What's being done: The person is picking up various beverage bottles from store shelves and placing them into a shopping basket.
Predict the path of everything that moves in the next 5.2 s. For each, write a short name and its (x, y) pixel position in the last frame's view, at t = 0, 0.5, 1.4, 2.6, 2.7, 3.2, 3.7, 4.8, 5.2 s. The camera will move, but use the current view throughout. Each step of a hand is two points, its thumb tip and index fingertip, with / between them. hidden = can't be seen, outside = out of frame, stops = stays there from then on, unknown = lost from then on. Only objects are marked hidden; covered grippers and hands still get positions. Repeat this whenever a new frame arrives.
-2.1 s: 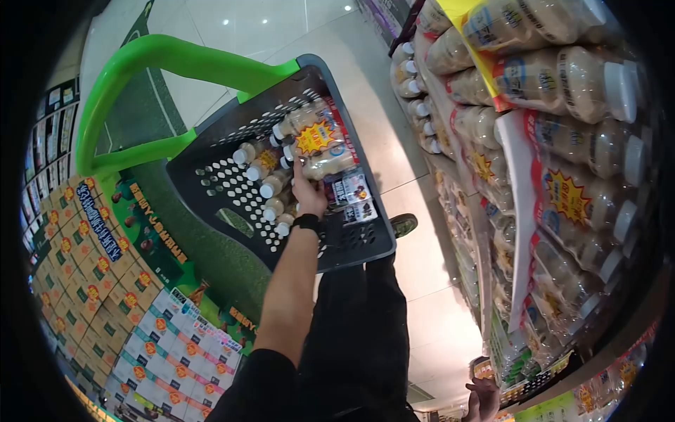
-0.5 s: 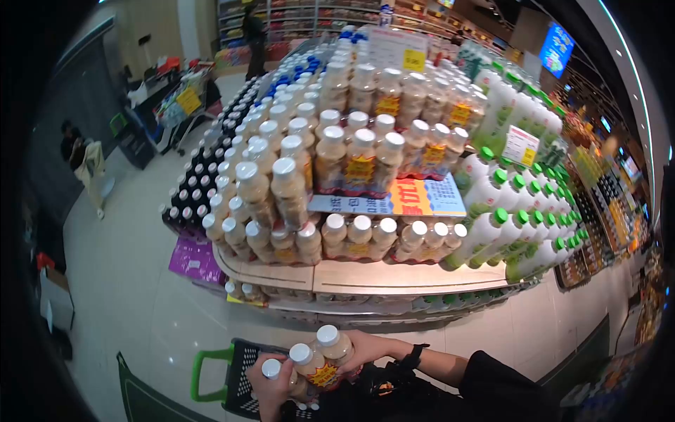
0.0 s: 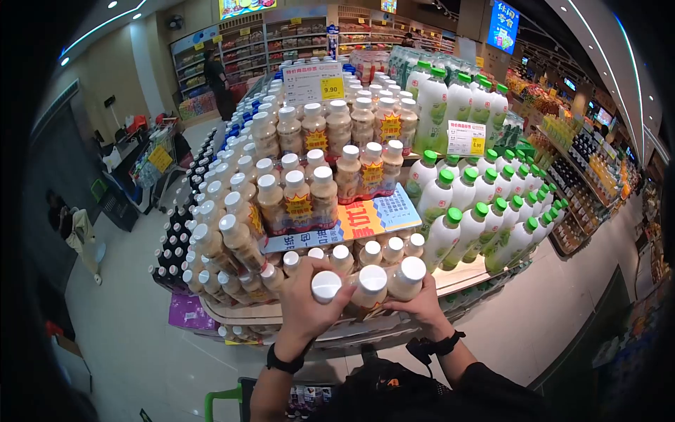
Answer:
three-pack of beige drink bottles: (368, 290) (399, 190) (378, 190) (380, 199) (383, 197) (380, 192) stops
left hand: (350, 272)/(333, 258) (366, 219)/(348, 212) (371, 234)/(358, 212) (365, 243)/(347, 219) (365, 242)/(351, 219) (273, 369)/(265, 358) outside outside outside
right hand: (384, 297)/(402, 256) (409, 194)/(429, 166) (397, 181)/(404, 161) (396, 191)/(404, 180) (395, 192)/(401, 182) (405, 233)/(418, 212) (354, 333)/(350, 330) (361, 391)/(365, 389) (361, 392)/(362, 392)

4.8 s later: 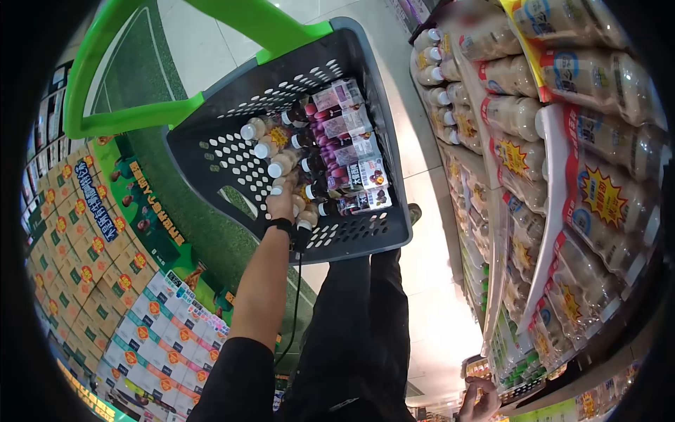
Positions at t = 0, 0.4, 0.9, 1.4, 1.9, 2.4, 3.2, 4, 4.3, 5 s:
three-pack of beige drink bottles: (296, 204) (298, 208) (287, 264) hidden hidden hidden hidden hidden hidden hidden
left hand: (289, 178)/(282, 189) (296, 186)/(272, 182) (266, 300)/(238, 259) unknown
right hand: (474, 386)/(474, 378) (470, 384)/(469, 379) outside unknown

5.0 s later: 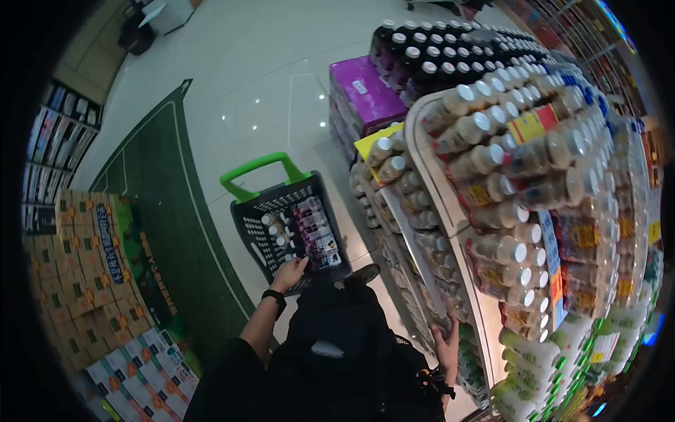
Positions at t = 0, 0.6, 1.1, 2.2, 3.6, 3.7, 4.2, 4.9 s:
three-pack of beige drink bottles: (277, 229) (277, 229) (278, 227) (407, 292) (538, 314) (536, 311) (534, 307) (523, 302)
left hand: (306, 256)/(300, 261) (286, 247)/(270, 252) (285, 238)/(285, 241) (380, 309)/(370, 302) (520, 307)/(521, 289) (518, 302)/(518, 288) (517, 299)/(512, 291) (514, 294)/(509, 288)
right hand: (432, 326)/(445, 312) (385, 320)/(391, 310) (387, 329)/(391, 321) (420, 301)/(426, 273) (542, 333)/(554, 325) (539, 330)/(552, 323) (541, 331)/(550, 328) (523, 326)/(531, 323)

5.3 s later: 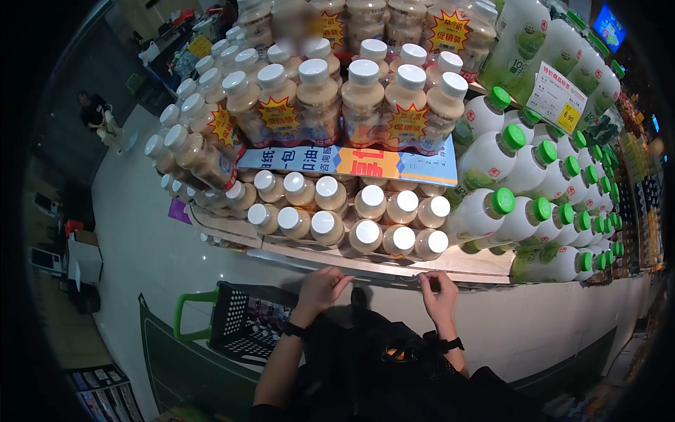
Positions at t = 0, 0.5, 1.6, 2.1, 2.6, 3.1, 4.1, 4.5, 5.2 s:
gray shopping basket with green handle: (253, 325) (253, 325) (253, 325) (253, 325) (253, 325) (253, 325) (225, 345) (207, 334) (190, 322)
left hand: (352, 275)/(341, 276) (292, 350)/(291, 353) (268, 387)/(272, 386) (308, 421)/(312, 418) outside outside (217, 415)/(219, 414) (176, 383)/(179, 384) (133, 339)/(135, 341)
right hand: (423, 275)/(426, 274) (368, 288)/(371, 281) (258, 344)/(261, 324) (239, 359)/(234, 343) (219, 385)/(211, 373) (356, 373)/(359, 372) (172, 318)/(178, 314) (168, 306)/(172, 305) (162, 297)/(168, 297)

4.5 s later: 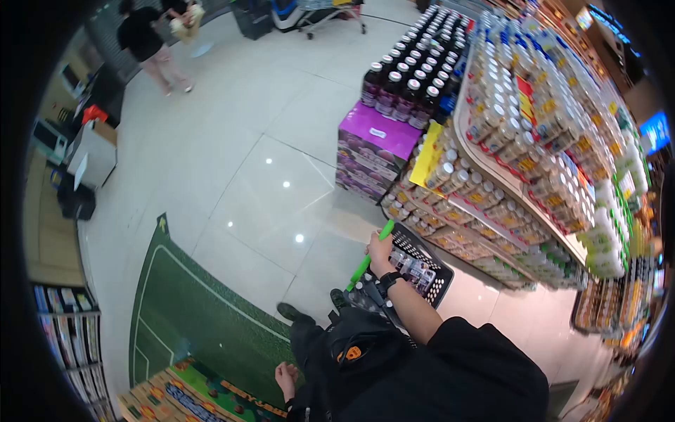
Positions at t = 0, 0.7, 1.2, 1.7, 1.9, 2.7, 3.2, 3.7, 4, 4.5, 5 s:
gray shopping basket with green handle: (406, 274) (377, 262) (364, 226) (344, 207) (328, 188) (259, 163) (254, 124) (272, 95) (281, 73) (298, 51) (306, 43)
left hand: (284, 361)/(287, 362) (186, 285)/(187, 288) (184, 226)/(185, 231) (174, 162)/(176, 167) (180, 150)/(182, 154) (153, 155)/(154, 160) (185, 96)/(185, 99) (217, 68)/(216, 72) (255, 35)/(255, 39) (300, 23)/(305, 26) (314, 12)/(316, 12)
right hand: (372, 230)/(377, 228) (362, 214)/(374, 217) (358, 196)/(365, 201) (339, 191)/(345, 196) (314, 166)/(321, 179) (248, 118)/(249, 126) (265, 75)/(267, 76) (283, 51)/(287, 54) (295, 39)/(297, 42) (309, 16)/(314, 31) (304, 35)/(306, 46)

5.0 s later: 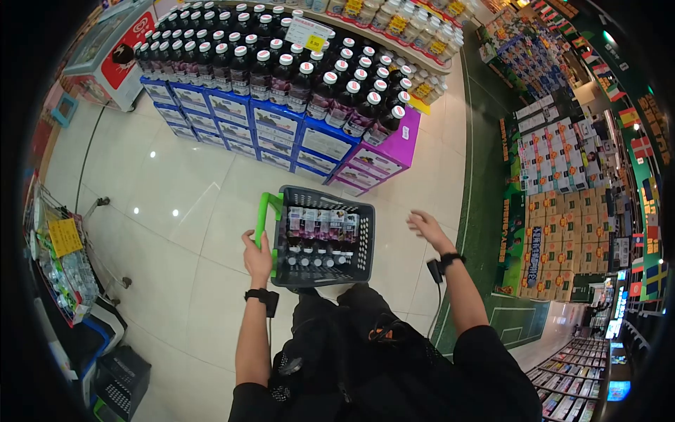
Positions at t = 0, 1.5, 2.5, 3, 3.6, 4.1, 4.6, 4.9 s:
gray shopping basket with green handle: (323, 238) (291, 224) stops
dark prune juice bottle with purple label: (347, 234) (336, 202) (328, 195) (453, 66) (508, 58) (495, 64) (462, 67) (453, 66)
left hand: (263, 231)/(252, 229) (339, 218)/(320, 216) (322, 212)/(299, 202) (405, 85)/(371, 78) (490, 86)/(477, 64) (484, 89)/(472, 70) (449, 91)/(433, 79) (439, 92)/(423, 83)
right hand: (410, 214)/(410, 211) (444, 206)/(442, 206) (439, 190)/(438, 191) (462, 112)/(444, 95) (505, 65)/(497, 63) (491, 74)/(488, 64) (456, 79)/(448, 70) (450, 75)/(440, 69)

